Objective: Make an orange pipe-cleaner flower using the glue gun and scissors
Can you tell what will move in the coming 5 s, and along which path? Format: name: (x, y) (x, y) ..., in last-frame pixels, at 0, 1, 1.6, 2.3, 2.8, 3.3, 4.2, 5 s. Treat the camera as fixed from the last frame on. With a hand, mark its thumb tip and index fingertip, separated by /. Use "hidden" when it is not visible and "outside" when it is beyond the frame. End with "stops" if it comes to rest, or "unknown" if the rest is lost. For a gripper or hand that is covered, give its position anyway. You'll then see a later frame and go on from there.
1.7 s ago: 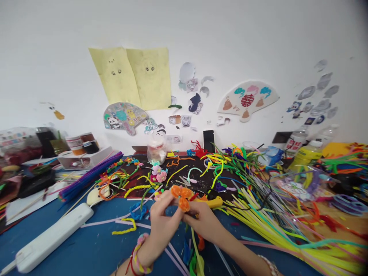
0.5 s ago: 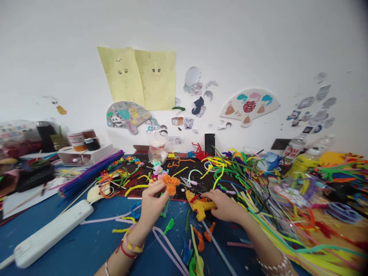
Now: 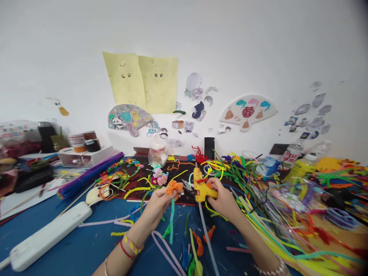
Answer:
orange pipe-cleaner flower with teal stem: (174, 189) (192, 210) (192, 207) (198, 214) (202, 218) (196, 209) (193, 208) (190, 205)
yellow glue gun: (201, 188) (211, 182) (212, 179) (212, 180) (216, 183) (219, 182) (216, 183) (214, 182)
left hand: (178, 191)/(183, 190) (198, 208)/(202, 219) (196, 206)/(201, 214) (203, 215)/(206, 223) (207, 219)/(209, 230) (198, 209)/(202, 216) (197, 206)/(204, 212) (195, 204)/(199, 207)
right hand: (212, 197)/(208, 185) (210, 190)/(218, 180) (208, 188)/(221, 187) (210, 189)/(214, 181) (214, 189)/(216, 184) (205, 196)/(219, 181) (203, 197)/(218, 186) (211, 192)/(213, 181)

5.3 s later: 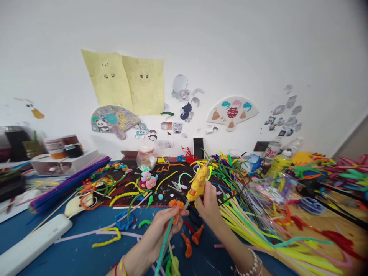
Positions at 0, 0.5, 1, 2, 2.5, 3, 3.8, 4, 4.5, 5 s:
orange pipe-cleaner flower with teal stem: (176, 208) (176, 206) (176, 207) (179, 212) (181, 214) (178, 212) (185, 222) (185, 221) (177, 210) (185, 220)
left hand: (180, 207)/(184, 211) (181, 208)/(185, 210) (180, 208)/(183, 211) (182, 212)/(190, 219) (183, 213)/(189, 221) (181, 212)/(186, 219) (187, 221)/(186, 227) (186, 221)/(187, 227) (180, 211)/(185, 219) (188, 220)/(192, 231)
right hand: (198, 193)/(199, 181) (199, 193)/(198, 183) (199, 194)/(197, 184) (194, 191)/(196, 180) (197, 190)/(199, 182) (196, 194)/(197, 184) (199, 194)/(197, 181) (199, 195)/(198, 180) (190, 202)/(195, 185) (191, 202)/(194, 192)

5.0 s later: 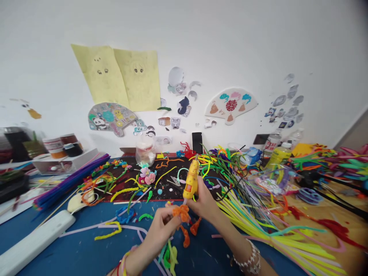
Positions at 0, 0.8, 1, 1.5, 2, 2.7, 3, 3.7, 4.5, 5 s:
orange pipe-cleaner flower with teal stem: (181, 213) (175, 207) (175, 206) (174, 204) (163, 201) (139, 182) (138, 182) (139, 182) (146, 185) (147, 185)
yellow glue gun: (191, 179) (192, 180) (192, 179) (191, 180) (201, 175) (199, 178) (200, 184) (191, 196) (187, 196) (188, 194)
left hand: (184, 213)/(187, 223) (177, 208)/(180, 217) (178, 208)/(182, 217) (175, 204)/(179, 213) (165, 199)/(171, 208) (142, 182)/(145, 185) (141, 182)/(144, 184) (141, 182)/(145, 184) (147, 184)/(151, 188) (148, 185)/(152, 189)
right hand: (187, 196)/(190, 186) (194, 190)/(193, 185) (195, 190)/(193, 182) (195, 191)/(192, 183) (199, 188)/(200, 179) (200, 182)/(204, 192) (204, 187)/(206, 198) (195, 198)/(204, 206) (191, 197)/(197, 206) (191, 195)/(196, 204)

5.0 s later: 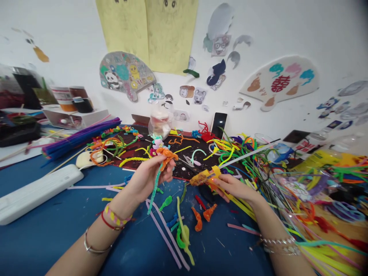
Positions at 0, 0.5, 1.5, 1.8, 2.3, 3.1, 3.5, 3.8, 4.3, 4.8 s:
orange pipe-cleaner flower with teal stem: (166, 157) (182, 177) (194, 189) (193, 191) (182, 172) (176, 164) (175, 164) (176, 164) (184, 175) (191, 179)
yellow glue gun: (207, 178) (207, 176) (207, 176) (208, 175) (221, 162) (242, 156) (231, 158) (212, 174) (212, 175) (215, 175)
left hand: (167, 158)/(172, 162) (187, 177)/(185, 189) (196, 189)/(198, 200) (195, 192)/(196, 202) (186, 173)/(191, 179) (180, 164)/(184, 174) (179, 164)/(183, 175) (180, 165)/(183, 173) (189, 179)/(189, 186) (191, 180)/(199, 177)
right hand: (212, 179)/(215, 190) (213, 179)/(216, 189) (213, 178)/(217, 188) (213, 178)/(215, 187) (225, 166)/(225, 177) (238, 171)/(236, 158) (234, 174)/(228, 161) (228, 180)/(215, 169) (231, 181)/(216, 169) (223, 174)/(214, 165)

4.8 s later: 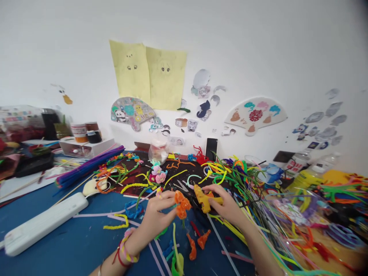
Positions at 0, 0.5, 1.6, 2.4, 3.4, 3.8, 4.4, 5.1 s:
orange pipe-cleaner flower with teal stem: (182, 205) (199, 172) (191, 174) (181, 183) (174, 182) stops
yellow glue gun: (204, 199) (209, 195) stops
orange pipe-cleaner petal: (203, 239) (203, 239) (203, 239) (197, 220) (188, 194) (187, 192) (190, 195) (189, 190)
left hand: (182, 205)/(188, 202) (200, 176)/(202, 171) (187, 177)/(195, 187) (191, 195)/(184, 195) (186, 191)/(177, 192) (186, 188)/(177, 193) (189, 190)/(182, 196) (189, 191)/(176, 196)
right hand: (212, 198)/(203, 190) (188, 185)/(182, 185) (197, 192)/(189, 196) (204, 223)/(201, 226) (192, 196)/(190, 193) (195, 197)/(191, 199) (191, 200)/(190, 201) (196, 195)/(191, 193)

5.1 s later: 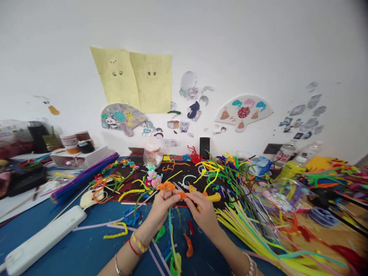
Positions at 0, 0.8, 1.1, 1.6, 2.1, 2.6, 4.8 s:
orange pipe-cleaner flower with teal stem: (167, 188) (171, 194) (171, 197) (172, 199) (161, 188) (159, 187) (153, 188)
yellow glue gun: (202, 195) (202, 195) (202, 195) (202, 195) (199, 198) (210, 183) (196, 194)
orange pipe-cleaner petal: (182, 195) (187, 204) (187, 205) (190, 205) (178, 192) (176, 190) (174, 187)
left hand: (181, 196)/(170, 201) (186, 205)/(175, 207) (186, 207)/(185, 208) (190, 207)/(189, 211) (177, 195)/(176, 194) (175, 193)/(174, 191) (170, 191)/(169, 188)
right hand: (188, 199)/(183, 197) (191, 203)/(190, 204) (191, 204)/(189, 205) (192, 202)/(194, 212) (214, 207)/(201, 193) (209, 188)/(210, 184) (202, 199)/(196, 194)

